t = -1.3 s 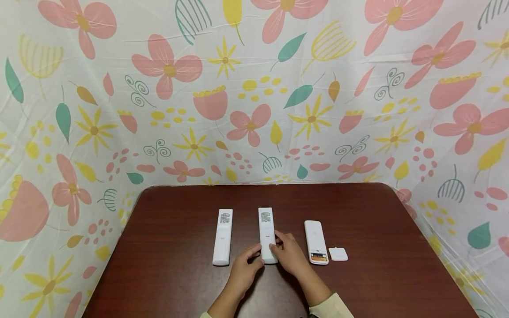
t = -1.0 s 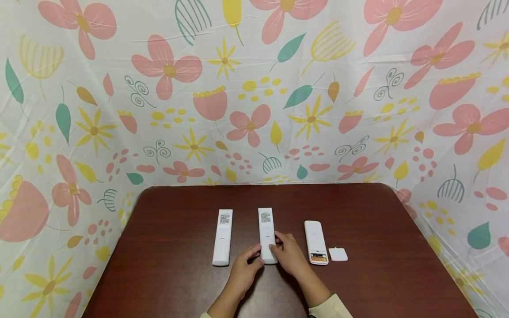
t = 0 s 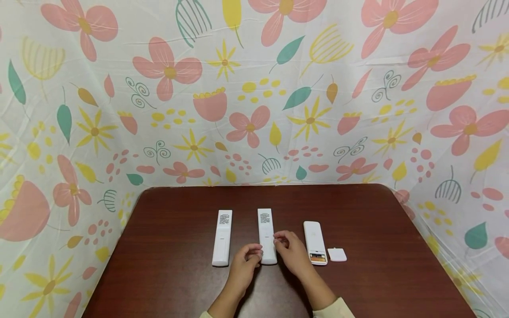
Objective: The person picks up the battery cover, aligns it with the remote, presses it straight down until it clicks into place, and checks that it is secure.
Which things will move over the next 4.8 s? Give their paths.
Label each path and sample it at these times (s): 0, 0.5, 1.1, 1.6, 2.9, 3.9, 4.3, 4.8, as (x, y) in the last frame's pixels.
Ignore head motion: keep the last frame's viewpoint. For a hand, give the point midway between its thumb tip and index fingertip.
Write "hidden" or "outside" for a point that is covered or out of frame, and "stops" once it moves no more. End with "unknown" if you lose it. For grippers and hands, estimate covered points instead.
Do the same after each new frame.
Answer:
left hand: (270, 251) (276, 250) (285, 249) (291, 249) (302, 254) (311, 257) (314, 259) (317, 258)
right hand: (283, 238) (291, 237) (300, 235) (311, 234) (340, 242) (346, 247) (345, 247) (342, 246)

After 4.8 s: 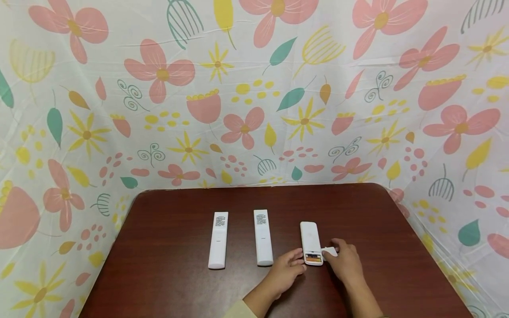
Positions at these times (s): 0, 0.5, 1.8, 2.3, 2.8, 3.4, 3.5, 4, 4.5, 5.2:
rounded white remote: (311, 243) (311, 243) (304, 246) (303, 246) (302, 245) (298, 240) (297, 239) (292, 235) (280, 231) (273, 229)
square white battery cover: (329, 252) (328, 254) (319, 258) (317, 258) (315, 259) (313, 252) (312, 250) (308, 246) (304, 241) (296, 243)
left hand: (313, 259) (312, 257) (309, 256) (308, 257) (306, 257) (303, 253) (302, 251) (296, 249) (287, 244) (281, 241)
right hand: (338, 246) (335, 248) (324, 250) (322, 251) (321, 250) (320, 245) (320, 244) (317, 241) (313, 238) (305, 238)

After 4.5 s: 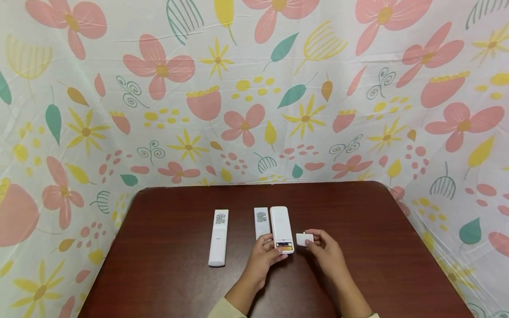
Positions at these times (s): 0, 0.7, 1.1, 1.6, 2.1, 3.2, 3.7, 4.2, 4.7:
rounded white remote: (282, 230) (275, 228) (273, 228) (272, 228) (271, 229) (272, 230) (269, 228) (267, 226) (266, 225)
square white battery cover: (305, 239) (296, 241) (288, 244) (282, 247) (279, 248) (277, 247) (275, 245) (274, 244) (272, 242)
left hand: (287, 242) (282, 239) (280, 239) (278, 237) (277, 235) (278, 237) (276, 235) (275, 235) (272, 232)
right hand: (313, 236) (306, 236) (298, 239) (293, 241) (290, 243) (289, 241) (289, 241) (287, 250) (286, 248)

